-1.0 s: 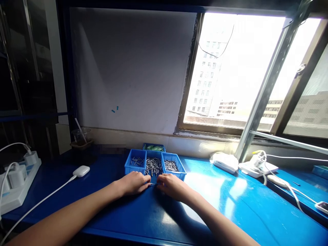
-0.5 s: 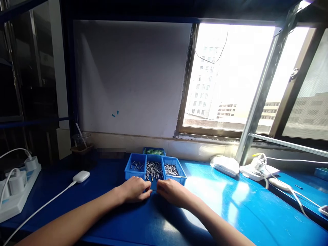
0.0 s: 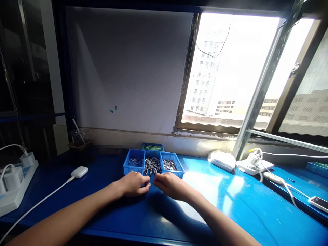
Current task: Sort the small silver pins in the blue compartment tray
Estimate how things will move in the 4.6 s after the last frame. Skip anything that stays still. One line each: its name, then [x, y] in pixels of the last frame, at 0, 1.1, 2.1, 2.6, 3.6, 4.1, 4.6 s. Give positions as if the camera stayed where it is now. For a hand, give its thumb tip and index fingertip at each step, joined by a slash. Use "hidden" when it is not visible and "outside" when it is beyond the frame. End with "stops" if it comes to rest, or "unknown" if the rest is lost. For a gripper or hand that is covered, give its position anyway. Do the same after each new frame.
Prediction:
small silver pin: [152, 183] [154, 176] [153, 180] [152, 183] [153, 184] [154, 182] [155, 178]
left hand: [149, 186]/[146, 188] [152, 177]/[149, 183] [155, 182]/[154, 180] [153, 185]/[151, 187] [151, 184]/[144, 188] [150, 182]/[147, 185] [151, 178]/[153, 180]
right hand: [155, 184]/[156, 188] [158, 178]/[160, 184] [154, 182]/[156, 192] [154, 185]/[153, 187] [155, 181]/[159, 189] stops

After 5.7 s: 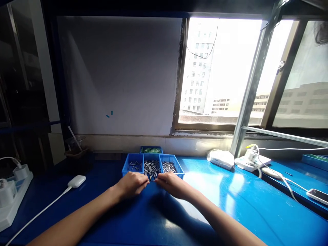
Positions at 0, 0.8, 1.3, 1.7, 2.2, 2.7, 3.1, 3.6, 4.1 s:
small silver pin: [153, 180] [154, 186] [153, 186] [154, 186] [153, 187] [152, 184] [153, 185] [155, 184] [153, 182]
left hand: [147, 183]/[146, 187] [149, 186]/[145, 189] [150, 189]/[143, 193] [149, 188]/[151, 188] [150, 189]/[154, 189] [148, 186]/[150, 187] [148, 186]/[151, 188] [152, 185]/[154, 186] [147, 184]/[145, 189]
right hand: [156, 181]/[161, 190] [158, 187]/[158, 191] [156, 186]/[157, 192] [155, 186]/[157, 192] [154, 189]/[156, 195] [155, 188]/[155, 191] [155, 186]/[156, 192] [156, 188]/[158, 195] [158, 183]/[158, 186]

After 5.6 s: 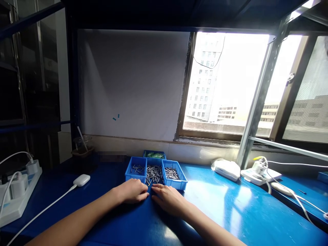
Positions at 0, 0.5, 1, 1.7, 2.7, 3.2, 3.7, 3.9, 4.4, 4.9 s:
small silver pin: [150, 184] [146, 184] [146, 184] [146, 184] [146, 188] [151, 189] [152, 192] stops
left hand: [147, 195]/[141, 198] [146, 195]/[139, 200] [147, 195]/[138, 200] [147, 196]/[138, 201] [144, 188]/[137, 194] [148, 190]/[143, 195] [149, 193]/[144, 198] [149, 193]/[144, 198] [151, 190]/[147, 194] [151, 194]/[144, 198]

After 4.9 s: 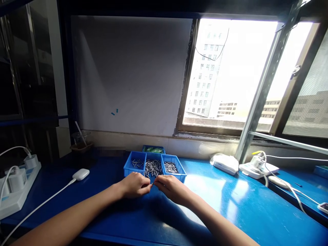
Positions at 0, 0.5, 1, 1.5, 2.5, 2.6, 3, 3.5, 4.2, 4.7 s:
left hand: [150, 187]/[142, 191] [151, 185]/[144, 191] [153, 185]/[154, 184] [151, 187]/[152, 187] [149, 182]/[148, 186] [149, 181]/[148, 185] [151, 183]/[147, 188] [150, 183]/[151, 184] [150, 184]/[150, 185] [150, 182]/[146, 186]
right hand: [155, 183]/[154, 188] [156, 181]/[154, 186] [155, 182]/[156, 189] [155, 187]/[154, 188] [156, 182]/[160, 189] [156, 185]/[159, 191] [156, 181]/[159, 189] [157, 183]/[158, 190] [158, 181]/[162, 191] [157, 196]/[154, 194]

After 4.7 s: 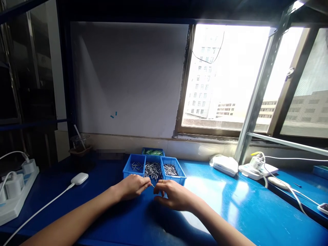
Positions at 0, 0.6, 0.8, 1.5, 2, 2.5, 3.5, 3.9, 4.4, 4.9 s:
small silver pin: [152, 185] [148, 183] [147, 182] [147, 181] [151, 191] [150, 191] [154, 188] stops
left hand: [149, 185]/[146, 190] [147, 191]/[140, 196] [146, 191]/[140, 196] [144, 192]/[138, 197] [134, 213]/[142, 200] [143, 191]/[147, 195] [150, 189]/[147, 193] [151, 191]/[145, 197] [151, 190]/[144, 196] [151, 189]/[149, 192]
right hand: [157, 200]/[154, 198] [156, 193]/[150, 182] [152, 196]/[149, 187] unknown

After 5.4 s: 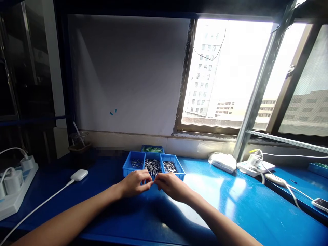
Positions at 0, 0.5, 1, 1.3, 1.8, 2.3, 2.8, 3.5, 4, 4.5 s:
right hand: [155, 181]/[155, 188] [154, 186]/[155, 192] [155, 185]/[155, 189] [156, 181]/[157, 187] [154, 178]/[157, 185] [154, 181]/[153, 187] [154, 183]/[156, 191] [158, 180]/[157, 187] [159, 184]/[161, 191] [154, 187]/[157, 195]

